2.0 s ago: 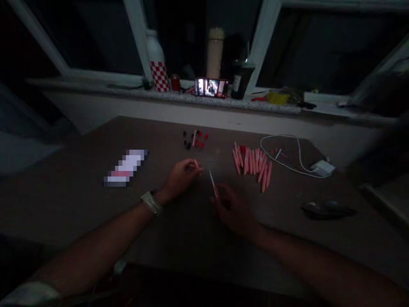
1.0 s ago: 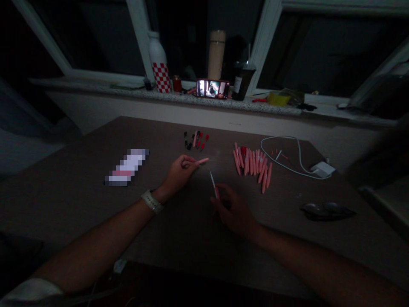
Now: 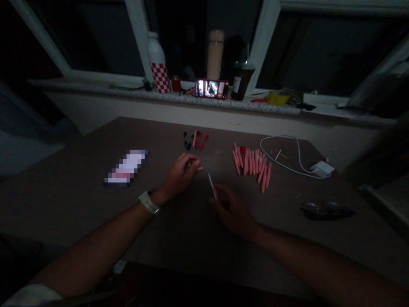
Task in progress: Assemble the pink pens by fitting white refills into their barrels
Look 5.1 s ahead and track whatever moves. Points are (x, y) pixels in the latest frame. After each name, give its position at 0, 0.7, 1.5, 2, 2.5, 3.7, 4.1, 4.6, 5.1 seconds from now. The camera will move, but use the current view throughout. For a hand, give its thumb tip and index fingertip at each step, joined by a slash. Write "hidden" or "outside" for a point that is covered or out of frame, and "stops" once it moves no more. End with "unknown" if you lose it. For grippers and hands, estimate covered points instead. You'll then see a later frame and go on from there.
white pen refill: (212, 183) (210, 185) (211, 184) (211, 184) (210, 185) (191, 178) (185, 181) (186, 172) (186, 172)
pink pen upper barrel with clip: (216, 196) (215, 197) (216, 197) (216, 196) (215, 196) (214, 196) (215, 196) (215, 195) (214, 187)
left hand: (199, 162)/(199, 162) (207, 170)/(206, 173) (191, 167)/(190, 169) (196, 171)/(193, 173) (207, 172)/(204, 174) (190, 163)/(183, 170) (190, 164)/(182, 170) (216, 195)/(218, 189) (212, 187)/(215, 186)

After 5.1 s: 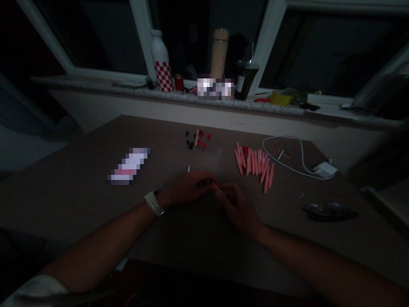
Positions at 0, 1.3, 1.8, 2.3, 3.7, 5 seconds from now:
white pen refill: (189, 170) (189, 170) (189, 170) (189, 170) (189, 170) (197, 175)
pink pen upper barrel with clip: (217, 187) (219, 183) (223, 182) (223, 182) (187, 152) (178, 154)
left hand: (215, 187)/(218, 185) (209, 184)/(210, 183) (207, 177)/(209, 176) (207, 172)/(207, 173) (191, 158)/(189, 156) (189, 178)/(183, 178)
right hand: (217, 193)/(220, 190) (226, 184)/(225, 184) (231, 182)/(228, 184) (231, 182)/(228, 184) (225, 187)/(224, 182) (223, 191)/(224, 184)

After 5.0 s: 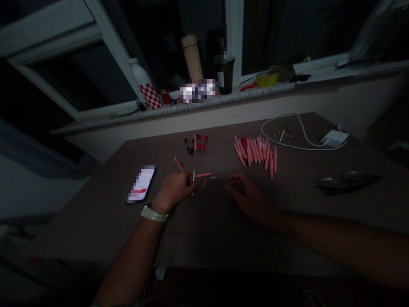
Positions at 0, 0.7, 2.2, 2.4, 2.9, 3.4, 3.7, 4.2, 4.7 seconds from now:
white pen refill: (194, 180) (194, 171) (218, 176) (218, 175) (216, 178) (207, 187) (202, 189) (200, 192) (212, 208)
left hand: (195, 183)/(190, 184) (195, 176)/(191, 178) (188, 180)/(186, 181) (188, 179)/(186, 180) (195, 171)/(197, 166) (199, 165)/(200, 164) (202, 166)/(203, 165) (206, 172)/(206, 170) (219, 189)/(221, 186)
right hand: (227, 187)/(227, 181) (226, 188)/(225, 183) (225, 189)/(221, 185) (225, 190)/(221, 186) (224, 191)/(221, 189) (222, 197)/(219, 194) stops

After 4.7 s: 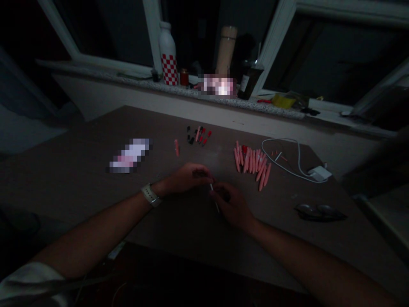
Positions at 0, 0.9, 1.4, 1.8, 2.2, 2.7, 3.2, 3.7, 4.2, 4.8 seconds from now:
pink tapered pen barrel: hidden (207, 160) (208, 163) (206, 166) (209, 178) (211, 181) (214, 190) (214, 188) (215, 188) (216, 184)
white pen refill: (214, 196) (218, 188) (219, 187) (216, 188) (213, 189) (217, 190) (221, 192) (225, 194) (227, 193) (232, 192)
left hand: (213, 183)/(214, 181) (205, 163)/(203, 162) (204, 161)/(203, 162) (203, 161)/(202, 163) (212, 177)/(209, 179) (212, 184)/(211, 180) (214, 194)/(212, 190) (212, 191)/(211, 186) (213, 189)/(212, 185) (214, 185)/(212, 183)
right hand: (211, 192)/(210, 191) (217, 185)/(213, 182) (218, 183)/(214, 180) (214, 187)/(211, 184) (210, 190)/(212, 184) (215, 185)/(216, 185) (219, 183)/(218, 186) (214, 187)/(215, 189) (215, 186)/(216, 187) (220, 184)/(216, 183)

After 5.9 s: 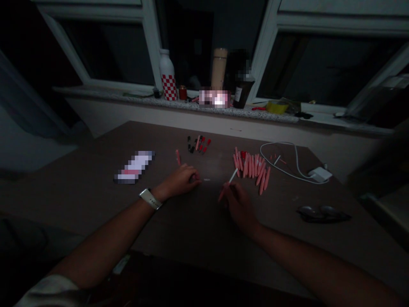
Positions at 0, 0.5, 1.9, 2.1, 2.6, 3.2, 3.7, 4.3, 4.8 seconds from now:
pink tapered pen barrel: (222, 194) (222, 196) (221, 199) stops
white pen refill: (232, 177) (222, 178) (222, 180) (223, 181) (226, 185) stops
small pink pen plunger: hidden (200, 174) (206, 178) (211, 183) stops
small metal spring: (206, 180) (206, 180) (210, 180) (215, 186) stops
left hand: (201, 183)/(198, 180) (202, 175)/(201, 173) (207, 179)/(206, 177) (212, 184)/(211, 182) stops
right hand: (226, 183)/(223, 191) (221, 187)/(218, 192) (218, 188)/(219, 195) (217, 189)/(219, 194) (217, 189)/(217, 197) (218, 188)/(218, 195) stops

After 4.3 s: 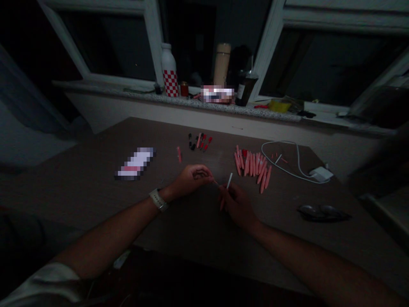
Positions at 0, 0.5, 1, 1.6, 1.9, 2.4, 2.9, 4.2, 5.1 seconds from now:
white pen refill: (229, 182) (230, 181) (228, 182) (227, 182) (227, 182) (227, 182) (225, 183) (218, 187) (218, 186)
left hand: (215, 180)/(212, 178) (215, 182)/(212, 180) (216, 189)/(213, 187) (216, 190)/(214, 186) (217, 188)/(216, 184) (216, 186)/(218, 184) (217, 186)/(217, 181) (212, 172)/(208, 170) (213, 172)/(208, 171)
right hand: (220, 186)/(220, 194) (221, 185)/(220, 193) (221, 184)/(220, 197) (221, 185)/(219, 199) (221, 184)/(219, 198) (220, 185)/(218, 197) (217, 187)/(217, 198) (214, 192)/(215, 206) (215, 191)/(211, 200)

